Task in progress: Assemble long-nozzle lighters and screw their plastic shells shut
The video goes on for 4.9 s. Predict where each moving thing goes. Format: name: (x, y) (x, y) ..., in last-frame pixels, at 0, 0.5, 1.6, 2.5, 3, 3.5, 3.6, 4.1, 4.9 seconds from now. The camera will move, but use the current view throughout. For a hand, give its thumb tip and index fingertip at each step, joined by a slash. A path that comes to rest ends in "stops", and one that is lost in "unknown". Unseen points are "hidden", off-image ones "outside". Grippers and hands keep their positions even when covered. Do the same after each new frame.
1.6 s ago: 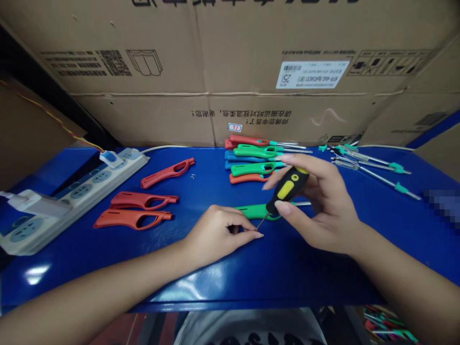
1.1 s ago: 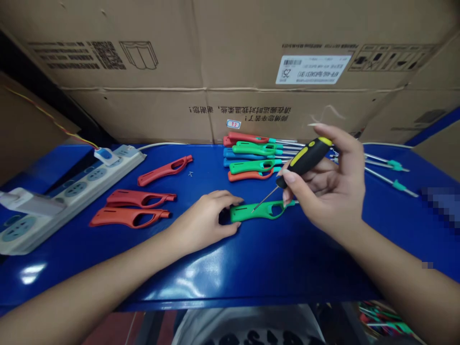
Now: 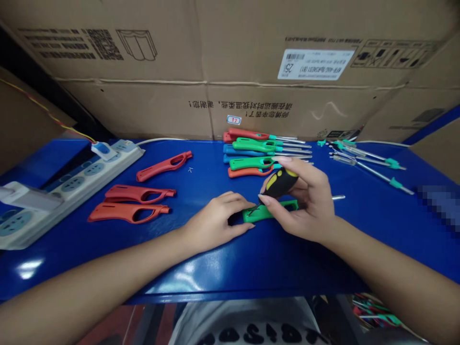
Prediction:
black and yellow screwdriver: (276, 184) (248, 176) (260, 179) (268, 185) (260, 178) (270, 178) (267, 181) (262, 180) (266, 179)
left hand: (254, 225)/(259, 210) (254, 226)/(250, 217) (254, 226)/(251, 215) (253, 226)/(250, 214) (253, 225)/(250, 215) (253, 226)/(250, 215) (253, 226)/(250, 215) (254, 226)/(251, 215) (253, 226)/(252, 211)
right hand: (263, 202)/(280, 160) (250, 187)/(232, 153) (264, 179)/(239, 154) (259, 188)/(249, 166) (269, 176)/(244, 151) (257, 186)/(254, 162) (263, 182)/(250, 157) (270, 186)/(244, 151) (260, 187)/(245, 158)

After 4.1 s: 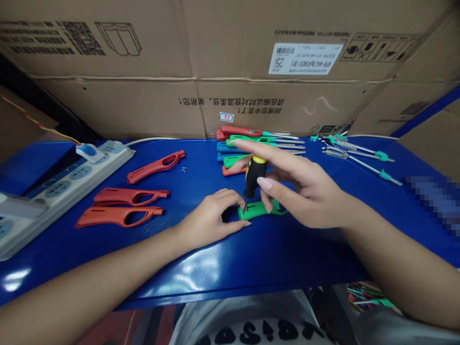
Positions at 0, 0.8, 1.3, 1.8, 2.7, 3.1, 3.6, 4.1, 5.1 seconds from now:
black and yellow screwdriver: (254, 176) (258, 175) (258, 181) (252, 182) (261, 177) (257, 182) (258, 189) (346, 139) (318, 153)
green long-nozzle lighter: (263, 208) (267, 207) (266, 207) (264, 208) (262, 210) (266, 206) (256, 207) (263, 190) (254, 139)
left hand: (249, 223)/(246, 212) (249, 223)/(247, 209) (250, 223)/(248, 207) (250, 223)/(247, 210) (250, 222)/(251, 209) (250, 221)/(247, 212) (246, 221)/(250, 210) (237, 195)/(241, 189) (224, 131)/(219, 124)
right hand: (263, 183)/(234, 147) (252, 184)/(237, 155) (255, 175)/(241, 156) (266, 181)/(235, 167) (248, 181)/(243, 168) (260, 179)/(237, 172) (258, 187)/(238, 176) (337, 137)/(333, 132) (312, 157)/(307, 148)

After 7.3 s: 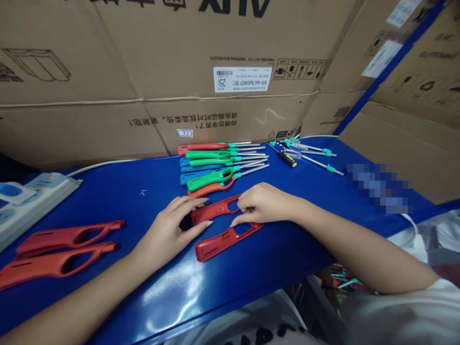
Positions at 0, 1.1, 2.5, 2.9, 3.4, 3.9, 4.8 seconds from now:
red lighter shell half: (225, 241) (211, 227) (212, 223) stops
metal nozzle tube with wires: (320, 165) (315, 147) (258, 202) (251, 211) (247, 212) (247, 212) (243, 214)
left hand: (211, 222)/(209, 202) (201, 222)/(206, 214) (203, 220)/(208, 216) (206, 225)/(213, 217) (208, 225)/(213, 217) (207, 224)/(213, 218) (209, 218)/(213, 220)
right hand: (233, 225)/(252, 217) (306, 139)/(308, 139) (247, 209)/(244, 212) (248, 214)/(248, 216) (252, 209)/(256, 216) (249, 210)/(254, 217) (236, 214)/(254, 209)

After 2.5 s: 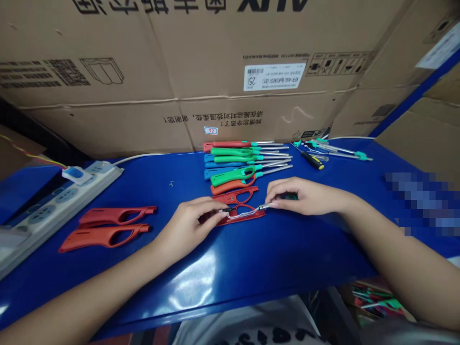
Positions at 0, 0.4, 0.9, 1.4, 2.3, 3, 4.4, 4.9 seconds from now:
metal nozzle tube with wires: (282, 201) (273, 210) (267, 210) stops
left hand: (226, 213)/(230, 210) (228, 218)/(234, 212) (230, 218)/(234, 212) (229, 217)/(234, 213) (231, 212)/(235, 214) (228, 216)/(234, 215) (229, 225)/(240, 208) (229, 226)/(238, 220)
right hand: (270, 207)/(266, 210) (270, 212)/(269, 215) (274, 208)/(277, 216) (271, 209)/(275, 217) (257, 211)/(275, 208) (256, 211)/(274, 209) (256, 218)/(256, 219) (257, 214)/(256, 215)

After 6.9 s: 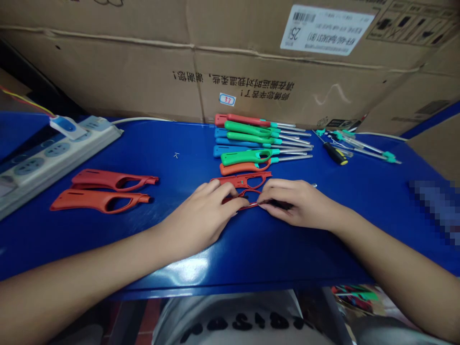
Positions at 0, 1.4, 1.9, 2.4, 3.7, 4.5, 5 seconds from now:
metal nozzle tube with wires: (283, 196) (297, 199) (297, 199) (297, 199) (297, 199) (297, 199) (289, 201)
small green plastic trigger: hidden hidden hidden (358, 119) (299, 180) (281, 175) (255, 202)
left hand: (233, 211)/(250, 205) (232, 211)/(245, 206) (229, 210)/(240, 205) (232, 210)/(241, 208) (240, 211)/(248, 208) (238, 210)/(248, 203) (241, 211)/(248, 204)
right hand: (265, 207)/(258, 207) (369, 135)/(371, 138) (344, 135)/(341, 133) (348, 118)/(353, 117) (295, 186)/(294, 185) (289, 181)/(292, 184) (268, 202)/(265, 205)

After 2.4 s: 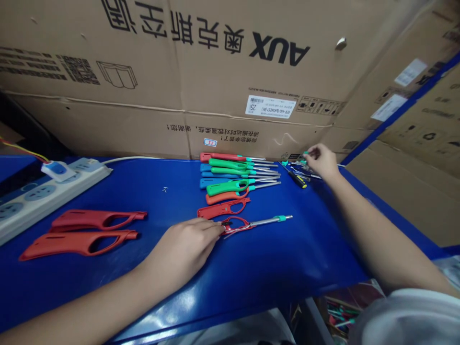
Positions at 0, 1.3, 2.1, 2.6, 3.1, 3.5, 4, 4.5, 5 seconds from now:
red lighter shell half: (230, 226) (232, 228) (231, 228) (227, 229) (224, 233) (222, 235) (224, 236) (232, 232) (230, 234)
metal nozzle tube with wires: (271, 220) (271, 220) (271, 220) (264, 221) (265, 222) (285, 218) (287, 219) (272, 227) (272, 227)
small green plastic trigger: (307, 154) (272, 203) (258, 201) (238, 226) (234, 226) (232, 231) (231, 231) (236, 234) (234, 233)
left hand: (219, 236)/(227, 234) (226, 236)/(233, 232) (224, 236)/(233, 229) (227, 236)/(233, 229) (227, 239)/(230, 231) (226, 242)/(228, 233) (227, 242)/(233, 226) (220, 244)/(237, 228) (221, 245)/(224, 234)
right hand: (301, 154)/(304, 153) (270, 209)/(270, 208) (265, 205)/(268, 207) (249, 225)/(247, 228) (243, 229)/(241, 231) (243, 233)/(242, 236) (250, 241)/(242, 241) (263, 193)/(263, 195) (305, 180)/(304, 179)

